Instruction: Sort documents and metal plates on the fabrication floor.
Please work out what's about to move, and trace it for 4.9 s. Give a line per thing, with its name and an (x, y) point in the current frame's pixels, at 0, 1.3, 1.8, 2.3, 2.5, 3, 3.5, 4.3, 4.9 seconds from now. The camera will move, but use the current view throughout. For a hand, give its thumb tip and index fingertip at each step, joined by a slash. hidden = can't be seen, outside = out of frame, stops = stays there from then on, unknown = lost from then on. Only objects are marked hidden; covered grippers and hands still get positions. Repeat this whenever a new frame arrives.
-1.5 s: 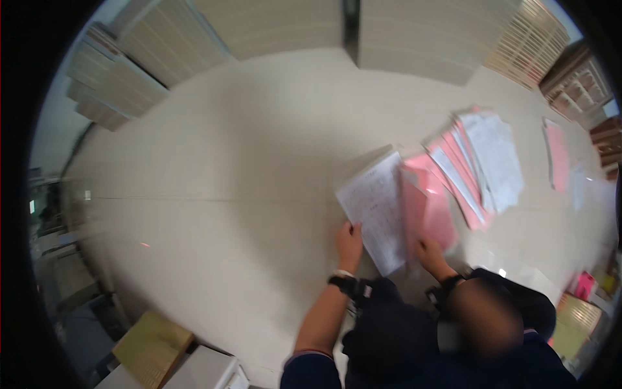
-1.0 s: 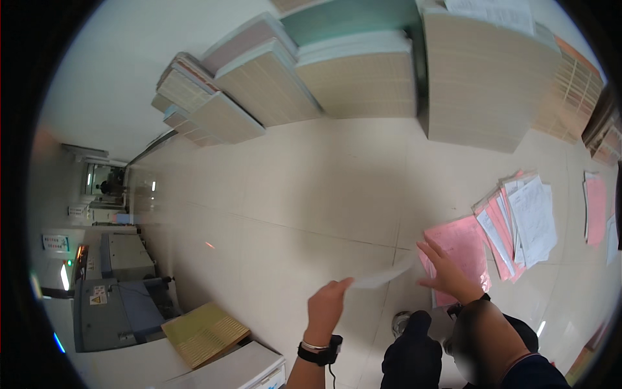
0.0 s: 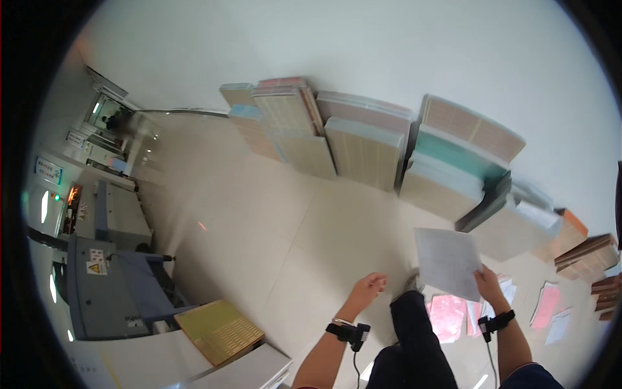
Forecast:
white document in plastic sleeve: (448, 263) (378, 117) (376, 108) (380, 129) (370, 130) (360, 129) (365, 124) stops
thin batch of metal plates: (363, 157) (352, 159) (357, 152) (357, 150) (358, 148) (346, 138) (346, 131) stops
left hand: (379, 283)/(383, 278) (363, 163)/(355, 168) (367, 153)/(350, 164) (371, 155)/(353, 163) (373, 152)/(356, 160) (364, 151)/(361, 158) (354, 178)/(357, 183) (356, 148)/(356, 155) (358, 140)/(351, 154)
right hand: (476, 271)/(473, 263) (412, 149)/(403, 132) (412, 128)/(411, 128) (418, 148)/(416, 146) (407, 150)/(399, 142) (381, 148)/(381, 142) (410, 139)/(406, 122) (412, 136)/(409, 124) (407, 130)/(407, 129)

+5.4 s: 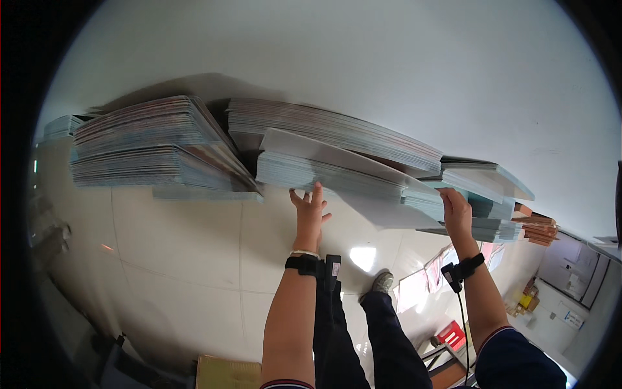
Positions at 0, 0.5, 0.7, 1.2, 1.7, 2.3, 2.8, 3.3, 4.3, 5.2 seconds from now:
large copper-faced plate: (350, 160) (341, 188) (330, 196) (330, 189) (324, 140) (324, 140) (324, 140) (324, 140) hidden hidden
small brown copper plate: hidden hidden hidden hidden (420, 218) (409, 224) (395, 242) (426, 219) hidden hidden
white printed form in plastic sleeve: hidden hidden hidden hidden hidden hidden hidden hidden (500, 228) (522, 223)
left hand: (320, 184)/(293, 191) (314, 198)/(291, 199) (313, 199)/(290, 199) (308, 192)/(287, 192) (294, 195)/(285, 193) (365, 230)/(358, 223) (355, 259)/(350, 258) (376, 228)/(371, 219) (498, 232)/(499, 224) (536, 204)/(535, 200)
right hand: (442, 192)/(440, 188) (437, 216)/(432, 210) (434, 220)/(429, 216) (434, 214)/(429, 203) (437, 229)/(438, 220) (423, 227)/(419, 227) (399, 268)/(396, 263) (418, 266)/(409, 256) (433, 356)/(430, 351) (451, 343)/(446, 339)

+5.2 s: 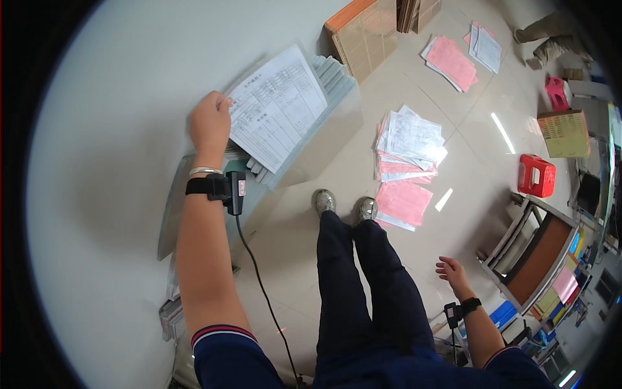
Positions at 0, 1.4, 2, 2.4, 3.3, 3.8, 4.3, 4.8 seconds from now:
copper circuit plate with pale bands: (326, 141) (326, 141) (326, 141) (326, 141) (326, 141) (322, 141) (372, 180) (430, 212)
left hand: (226, 100)/(219, 105) (222, 121)/(218, 116) (245, 184)/(245, 182) (269, 205)/(272, 203) (271, 215)/(270, 211) (264, 170)/(258, 164) (263, 174)/(257, 168) (297, 168)/(293, 161)
right hand: (444, 264)/(439, 259) (429, 258)/(423, 253) (432, 250)/(426, 245) (538, 246)/(536, 241) (356, 136)/(353, 131) (311, 139)/(335, 131) (388, 200)/(392, 195) (480, 276)/(474, 268)

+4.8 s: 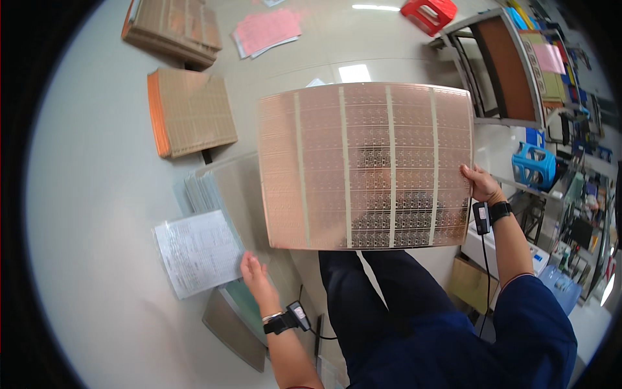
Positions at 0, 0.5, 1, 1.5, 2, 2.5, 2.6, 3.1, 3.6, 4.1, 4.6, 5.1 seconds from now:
white printed form in plastic sleeve: (199, 253) (199, 253) (199, 253) (199, 253) (199, 253) (199, 253) (199, 253) (199, 253) (277, 223) (302, 228) stops
copper circuit plate with pale bands: (367, 167) (357, 172) (367, 174) (304, 193) (264, 191) (264, 191) (264, 191) (264, 191) (264, 191) (264, 191) (264, 191) (279, 151)
thick batch of metal plates: (214, 194) (214, 194) (214, 194) (214, 194) (214, 194) (214, 194) (214, 194) (214, 194) (214, 194) (214, 194) (216, 209) (231, 190)
left hand: (252, 261)/(248, 255) (243, 250)/(242, 234) (276, 267)/(274, 259) (300, 301)/(301, 294) (283, 300)/(283, 292) (304, 290)/(302, 281) (307, 289)/(306, 280) (247, 291)/(249, 282) (232, 248)/(240, 243) (219, 231)/(220, 230) (219, 240)/(231, 242) (256, 232)/(261, 227)
right hand: (463, 167)/(452, 164) (456, 176)/(445, 174) (424, 177)/(415, 175) (310, 204)/(306, 193) (293, 219)/(290, 207) (365, 191)/(359, 185) (360, 190)/(354, 185) (348, 183)/(341, 182) (370, 185)/(364, 184) (359, 185)/(353, 184) (360, 134)/(355, 135) (268, 168)/(275, 157)

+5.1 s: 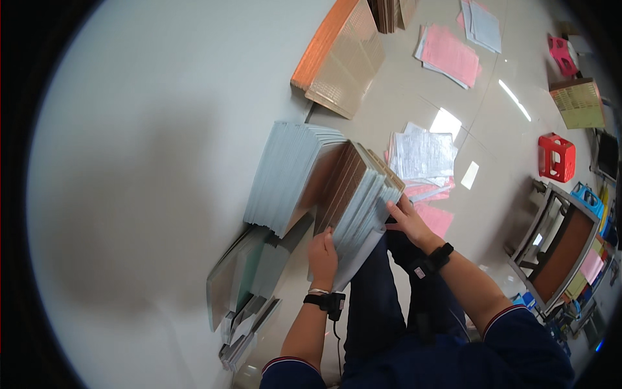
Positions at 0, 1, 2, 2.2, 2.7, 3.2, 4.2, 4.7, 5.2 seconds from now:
copper circuit plate with pale bands: (387, 171) hidden (438, 180) stops
thick batch of metal plates: (358, 202) hidden (415, 306) stops
copper plate with thin white stripes: (309, 185) (319, 183) (331, 140) (415, 127) (479, 163) (504, 169) (497, 173) (492, 174) (485, 181)
left hand: (326, 236)/(329, 231) (312, 222)/(291, 209) (184, 320)/(203, 314) (219, 248)/(240, 230) (329, 181)/(336, 165) (354, 179)/(355, 147) (388, 171)/(386, 145) (425, 191)/(421, 156) (419, 182)/(416, 150)

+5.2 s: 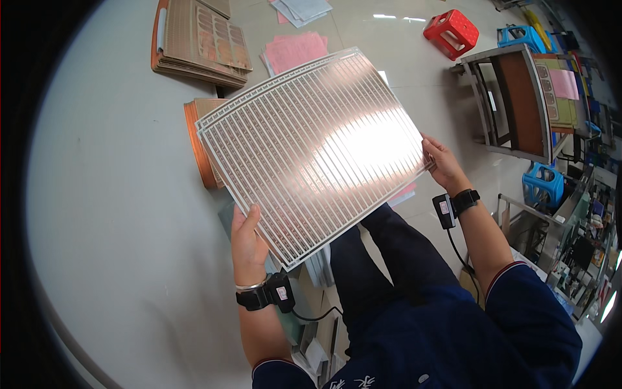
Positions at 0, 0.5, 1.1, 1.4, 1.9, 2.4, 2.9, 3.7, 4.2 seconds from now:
thick batch of metal plates: (319, 267) (319, 267) (319, 267) (319, 267) (319, 267) (266, 199) (276, 211) (276, 211) hidden
copper plate with thin white stripes: (313, 156) (310, 157) (205, 193) (258, 211) (271, 211) hidden hidden hidden hidden
left hand: (255, 205)/(252, 188) (252, 208)/(248, 191) (206, 280)/(203, 273) (262, 266)/(256, 259) (271, 250)/(264, 245) (267, 244)/(249, 237) (330, 296)/(331, 292) (516, 219)/(513, 208) (401, 191)/(399, 188)
right hand: (424, 140)/(416, 133) (420, 140)/(411, 133) (409, 161)/(403, 154) (400, 190)/(394, 184) (416, 187)/(411, 183) (400, 200)/(395, 196) (545, 185)/(544, 184) (390, 75)/(382, 76) (364, 146)/(352, 143)

